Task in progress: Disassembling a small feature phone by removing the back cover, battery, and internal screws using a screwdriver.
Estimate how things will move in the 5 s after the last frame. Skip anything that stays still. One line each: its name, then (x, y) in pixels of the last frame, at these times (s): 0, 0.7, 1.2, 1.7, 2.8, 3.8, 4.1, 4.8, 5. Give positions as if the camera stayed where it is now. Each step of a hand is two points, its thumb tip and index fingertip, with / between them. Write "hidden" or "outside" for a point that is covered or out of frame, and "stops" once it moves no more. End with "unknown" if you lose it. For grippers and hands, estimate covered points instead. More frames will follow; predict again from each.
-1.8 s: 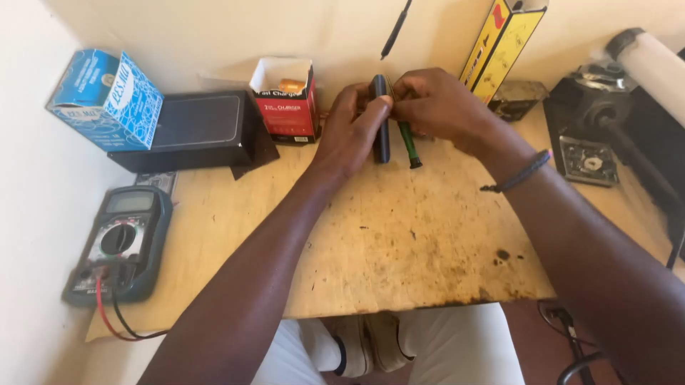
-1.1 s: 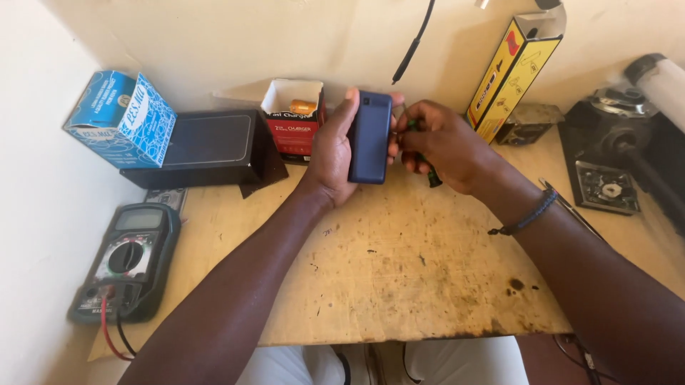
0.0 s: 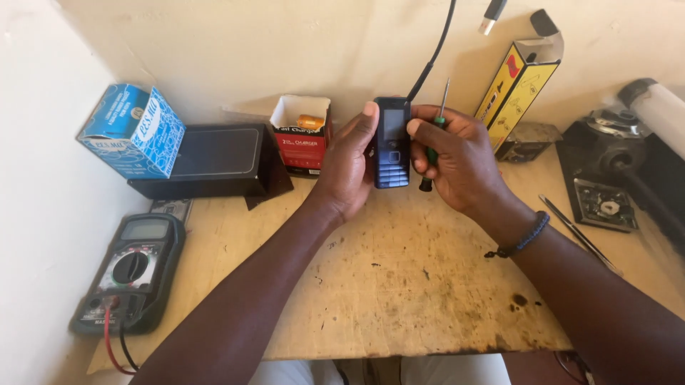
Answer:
blue feature phone: (392, 143) (387, 152) (380, 146) (374, 144) (380, 138) (371, 134) stops
green screwdriver: (436, 137) (428, 140) (413, 150) (398, 165) (408, 154) (409, 176) (412, 174) (414, 165) (414, 162)
left hand: (371, 104)/(416, 112) (367, 113)/(412, 127) (371, 115)/(387, 116) (358, 115)/(372, 120) (391, 126)/(374, 86) (382, 132)/(365, 88) (390, 155)/(362, 86) (387, 158)/(367, 103) (388, 158)/(366, 104)
right hand: (409, 125)/(402, 120) (406, 134)/(407, 131) (396, 159)/(389, 118) (390, 181)/(372, 117) (396, 168)/(376, 106) (394, 170)/(365, 146) (395, 174)/(364, 138) (392, 178)/(362, 155) (395, 180)/(375, 128)

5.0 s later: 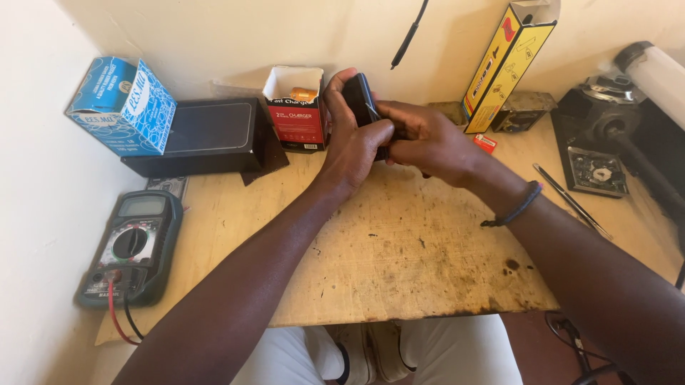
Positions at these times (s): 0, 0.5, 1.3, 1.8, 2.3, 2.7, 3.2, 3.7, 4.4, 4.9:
blue feature phone: (366, 110) (379, 116) (385, 115) (391, 119) (390, 118) (393, 121) (395, 123) (370, 112) (375, 116) (375, 147)
dark blue phone back cover: (374, 108) (386, 117) (396, 115) (403, 119) (399, 121) (403, 123) (409, 126) (398, 138) (393, 174) (393, 174)
green screwdriver: (409, 134) (410, 126) (417, 124) (426, 115) (425, 113) (428, 105) (436, 95) (438, 97) (424, 97) (448, 77)
left hand: (383, 131)/(359, 77) (401, 140)/(380, 75) (407, 141)/(370, 71) (407, 156)/(383, 80) (402, 153)/(393, 84) (407, 158)/(395, 89) (409, 161)/(399, 94) (375, 127)/(393, 98) (368, 89)/(389, 86) (382, 102)/(398, 114)
right hand: (390, 153)/(370, 102) (392, 122)/(372, 104) (403, 108)/(399, 130) (410, 107)/(390, 90) (416, 104)/(392, 95) (419, 111)/(396, 98) (425, 105)/(406, 99) (425, 104)/(409, 100) (418, 111)/(405, 71) (440, 88)/(457, 51)

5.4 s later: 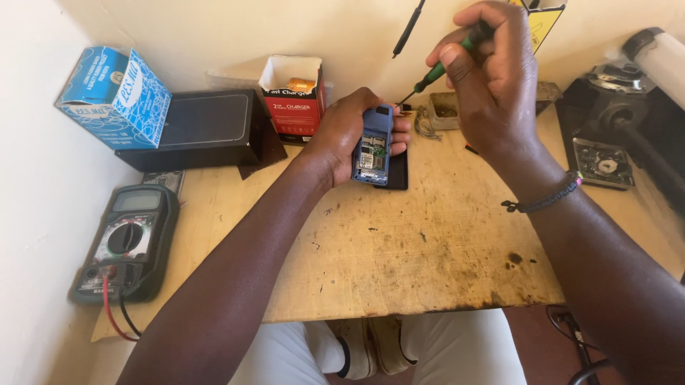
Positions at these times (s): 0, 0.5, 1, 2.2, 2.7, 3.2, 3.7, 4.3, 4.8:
blue feature phone: (374, 145) (370, 142) (368, 141) (364, 143) (361, 139) (362, 141) (364, 141) (365, 144) (372, 145)
green screwdriver: (442, 66) (442, 66) (434, 69) (435, 76) (432, 72) (432, 70) (436, 70) (433, 95) (440, 80)
right hand: (451, 45)/(462, 23) (449, 47)/(458, 24) (441, 54)/(449, 29) (435, 44)/(429, 45) (433, 65)/(437, 52) (405, 83)/(437, 41) (434, 74)/(442, 44) (428, 101)/(424, 78) (435, 78)/(445, 58)

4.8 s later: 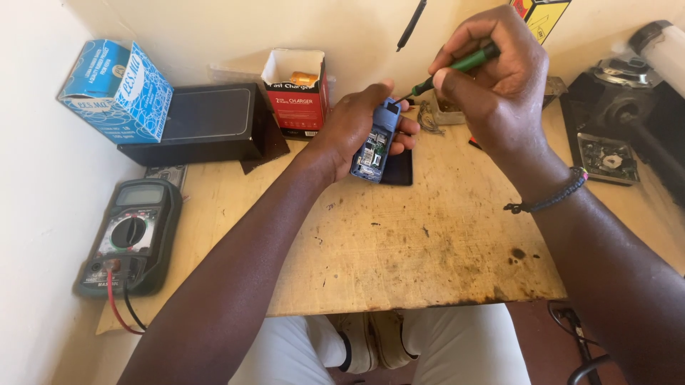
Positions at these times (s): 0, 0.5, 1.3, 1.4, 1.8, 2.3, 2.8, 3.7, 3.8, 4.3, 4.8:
green screwdriver: (446, 74) (440, 70) (443, 67) (437, 69) (434, 68) (438, 57) (442, 64) (455, 66) (453, 77) (443, 94) (446, 90)
left hand: (391, 82)/(409, 111) (367, 55)/(415, 106) (367, 54)/(416, 100) (364, 53)/(412, 98) (362, 55)/(403, 94) (359, 54)/(401, 89) (365, 59)/(406, 93) (361, 55)/(397, 91) (369, 58)/(392, 88) (390, 78)/(405, 118) (367, 59)/(405, 88)
right hand: (441, 72)/(451, 51) (436, 66)/(446, 53) (444, 40)/(451, 24) (434, 56)/(440, 23) (437, 52)/(436, 41) (448, 71)/(451, 28) (450, 37)/(454, 41) (459, 78)/(468, 45) (462, 84)/(458, 57) (448, 89)/(443, 73) (448, 94)/(447, 75)

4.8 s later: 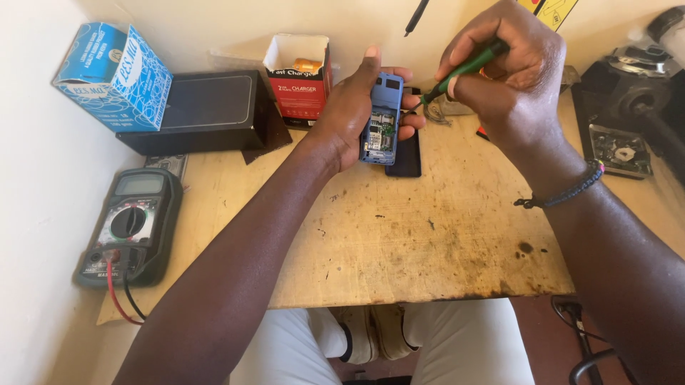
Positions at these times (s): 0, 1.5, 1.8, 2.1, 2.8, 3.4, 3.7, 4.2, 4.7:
green screwdriver: (455, 78) (432, 91) (431, 88) (429, 88) (427, 87) (431, 85) (426, 84) (430, 82) (432, 82)
left hand: (373, 47)/(412, 77) (351, 52)/(390, 78) (350, 51)/(390, 75) (349, 51)/(390, 75) (346, 52)/(387, 73) (346, 51)/(385, 73) (349, 53)/(385, 78) stops
right hand: (457, 83)/(457, 63) (424, 83)/(421, 76) (435, 88)/(424, 77) (437, 88)/(422, 76) (431, 84)/(413, 53) (427, 58)/(431, 42) (416, 100)/(412, 27) (435, 66)/(430, 60) (415, 77)/(433, 51)

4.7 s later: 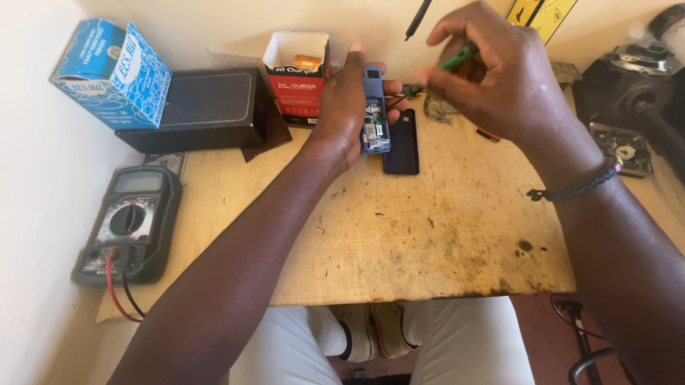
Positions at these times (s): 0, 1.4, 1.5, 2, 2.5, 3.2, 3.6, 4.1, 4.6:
green screwdriver: (433, 77) (459, 65) (449, 69) (433, 80) stops
left hand: (354, 48)/(385, 69) (375, 45)/(408, 89) (366, 42)/(404, 80) (357, 39)/(401, 73) (350, 38)/(397, 72) (350, 38)/(396, 71) stops
right hand: (417, 73)/(435, 46) (458, 77)/(466, 50) (450, 81)/(460, 51) (426, 78)/(437, 63) (422, 76)/(426, 67) (433, 82)/(435, 57) (417, 79)/(431, 64) stops

